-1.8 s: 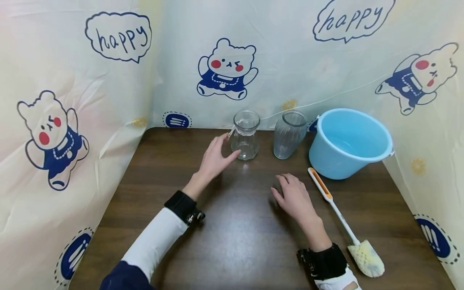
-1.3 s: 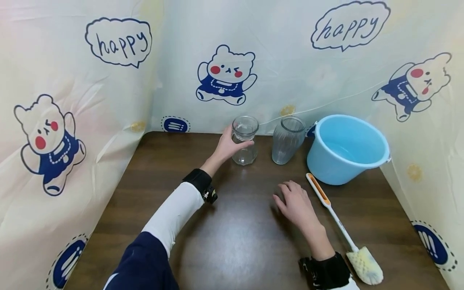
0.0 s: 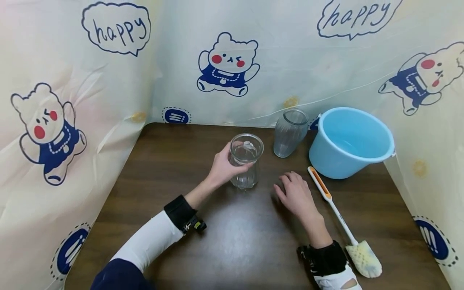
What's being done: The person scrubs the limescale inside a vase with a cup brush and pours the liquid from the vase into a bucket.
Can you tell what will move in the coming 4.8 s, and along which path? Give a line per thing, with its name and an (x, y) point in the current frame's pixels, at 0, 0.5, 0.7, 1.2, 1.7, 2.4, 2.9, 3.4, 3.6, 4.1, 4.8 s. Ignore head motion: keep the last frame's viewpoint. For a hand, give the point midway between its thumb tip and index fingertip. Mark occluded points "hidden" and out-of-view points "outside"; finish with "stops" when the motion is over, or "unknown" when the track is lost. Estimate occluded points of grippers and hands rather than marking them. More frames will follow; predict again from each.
clear glass vase with ribbon: (245, 162) (252, 176) stops
white and orange cup brush: (341, 221) (341, 221) (341, 221) (341, 221) (341, 221) (341, 221) (341, 221) (322, 187) (322, 188) (315, 186) (304, 164)
left hand: (240, 154) (248, 169) (248, 168) (248, 167) (248, 167) (239, 163) (216, 161) (211, 161) (211, 163) (209, 165) (212, 169)
right hand: (270, 183) (271, 181) (271, 181) (272, 180) (270, 177) (276, 176) (303, 176) (317, 194) (317, 196) (310, 194) (294, 152)

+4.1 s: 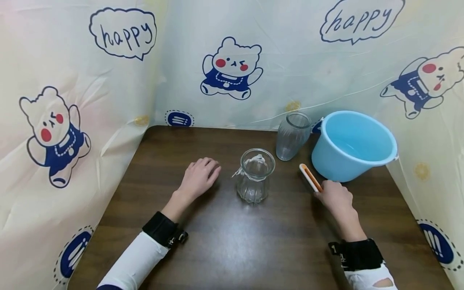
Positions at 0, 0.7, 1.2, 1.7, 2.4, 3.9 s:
white and orange cup brush: (318, 188) (309, 167) (315, 131) (323, 102) (278, 124) (273, 155)
right hand: (313, 196) (298, 154) (306, 123) (308, 91) (265, 117) (276, 147)

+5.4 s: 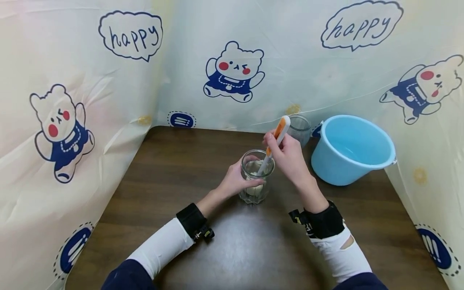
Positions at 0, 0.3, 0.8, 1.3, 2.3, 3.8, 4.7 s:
white and orange cup brush: (268, 155) (266, 155) (269, 141) (277, 142) (266, 150) (277, 154) (281, 147)
right hand: (260, 136) (260, 147) (263, 134) (273, 131) (263, 136) (279, 137) (283, 131)

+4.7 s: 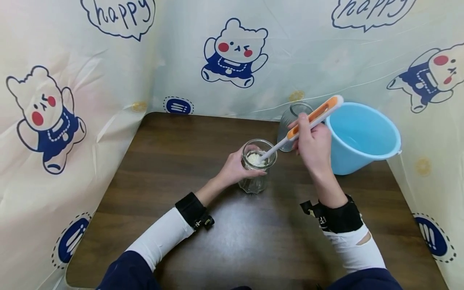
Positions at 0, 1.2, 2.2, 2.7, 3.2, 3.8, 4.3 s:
white and orange cup brush: (286, 139) (287, 128) (269, 147) stops
right hand: (288, 122) (282, 112) (260, 131) (259, 137) (259, 139) (262, 142) (261, 143)

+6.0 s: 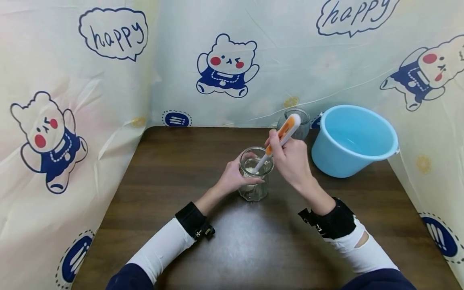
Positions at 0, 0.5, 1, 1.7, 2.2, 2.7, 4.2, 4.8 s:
white and orange cup brush: (269, 153) (268, 156) (266, 156) (275, 145) (275, 147) (270, 153) (265, 146) (269, 138)
right hand: (263, 138) (261, 142) (259, 142) (266, 132) (265, 135) (265, 141) (259, 132) (259, 126)

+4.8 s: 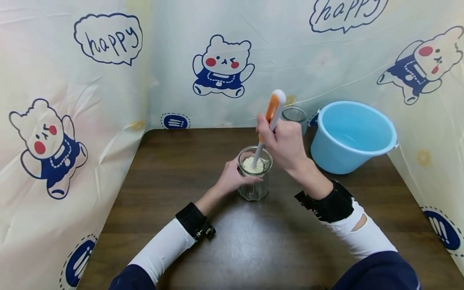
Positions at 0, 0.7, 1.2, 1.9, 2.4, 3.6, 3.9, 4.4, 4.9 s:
white and orange cup brush: (263, 137) (269, 133) (268, 131) (273, 132) (271, 134) (252, 156) (252, 150) (255, 155) (257, 153)
right hand: (253, 125) (258, 121) (259, 121) (265, 115) (261, 119) (242, 143) (242, 142) (246, 143) (249, 141)

